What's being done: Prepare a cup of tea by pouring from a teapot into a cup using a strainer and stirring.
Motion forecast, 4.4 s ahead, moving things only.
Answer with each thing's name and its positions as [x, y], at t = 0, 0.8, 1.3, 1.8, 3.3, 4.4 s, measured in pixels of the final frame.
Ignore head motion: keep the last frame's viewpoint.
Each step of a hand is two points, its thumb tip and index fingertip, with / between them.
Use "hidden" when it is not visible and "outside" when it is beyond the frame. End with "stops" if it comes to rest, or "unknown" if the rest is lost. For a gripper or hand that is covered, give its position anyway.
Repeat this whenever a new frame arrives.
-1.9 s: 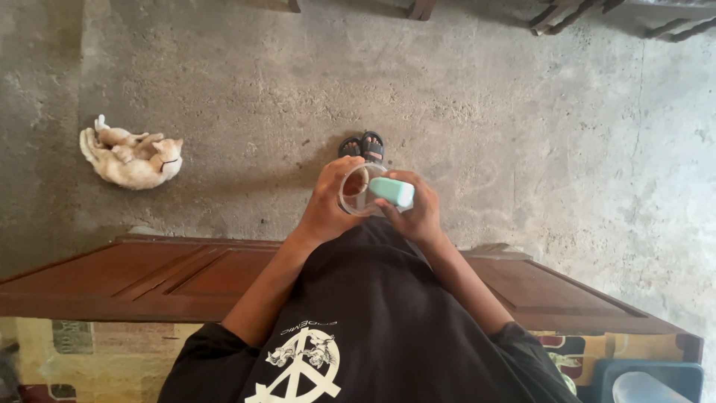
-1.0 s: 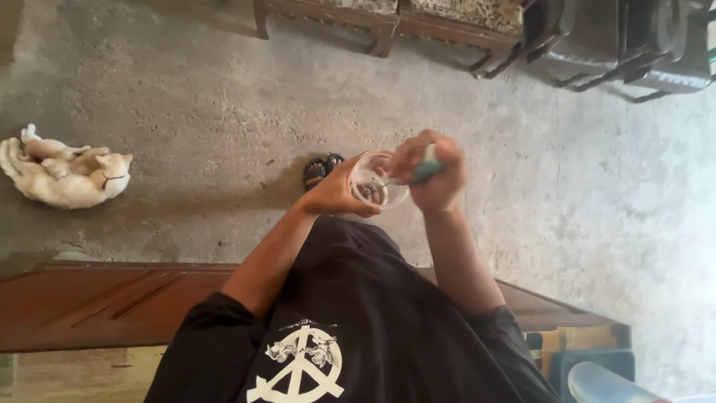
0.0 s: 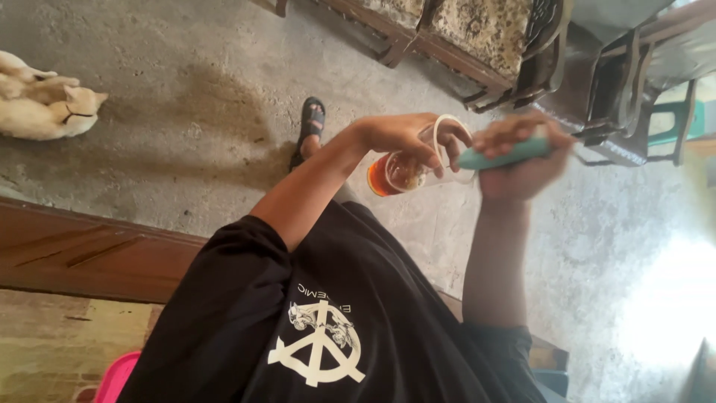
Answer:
clear plastic cup: [416, 163] [417, 169] [416, 171] [430, 174] [455, 201] [438, 195]
mint green handheld frother: [500, 153] [490, 142] [493, 146] [520, 156] [532, 218] [484, 227]
left hand: [435, 168]/[471, 151] [437, 176]/[468, 154] [438, 180]/[467, 160] [428, 195]/[471, 162] [450, 233]/[480, 172] [439, 221]/[447, 171]
right hand: [573, 128]/[530, 139] [565, 107]/[520, 123] [554, 112]/[512, 129] [590, 131]/[545, 146] [584, 223]/[556, 223] [486, 237]/[497, 224]

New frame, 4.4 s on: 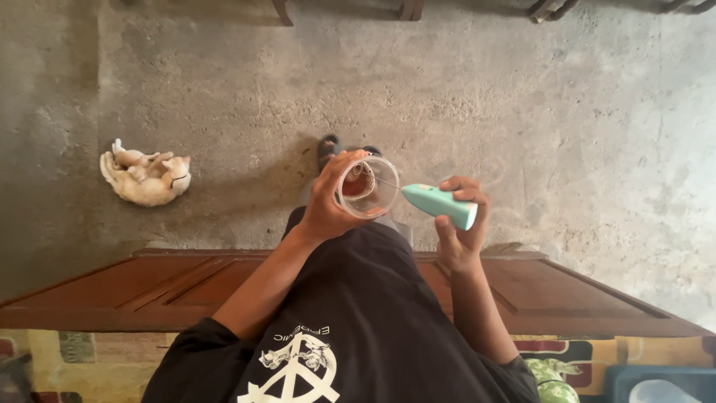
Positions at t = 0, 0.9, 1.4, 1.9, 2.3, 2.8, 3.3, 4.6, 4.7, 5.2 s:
clear plastic cup: [365, 185] [364, 188] [354, 190] [350, 191] stops
mint green handheld frother: [436, 204] [412, 205] [404, 203] [399, 200] [396, 202] stops
left hand: [384, 209]/[362, 155] [383, 210]/[363, 161] [374, 210]/[353, 162] [368, 210]/[346, 164] [365, 211]/[341, 165] stops
right hand: [440, 217]/[458, 194] [413, 216]/[429, 196] [405, 213]/[420, 193] [401, 209]/[413, 188] [398, 211]/[410, 190] [392, 213]/[404, 193] stops

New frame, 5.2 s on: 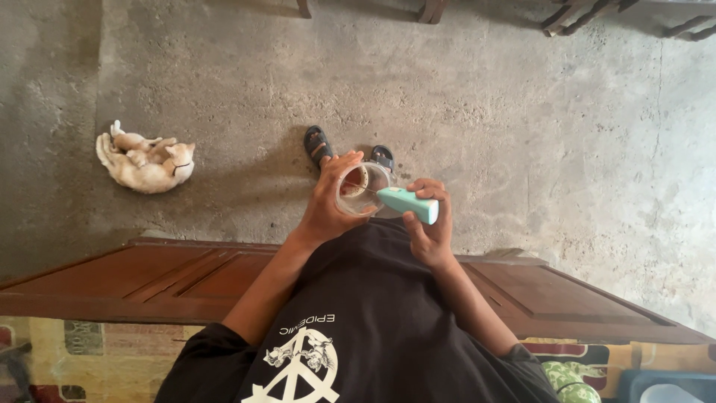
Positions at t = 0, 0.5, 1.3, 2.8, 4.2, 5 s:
right hand: [406, 212]/[419, 193] [407, 213]/[419, 194] [406, 212]/[420, 194] [406, 211]/[419, 194] [392, 203]/[403, 186] [392, 202]/[405, 173]

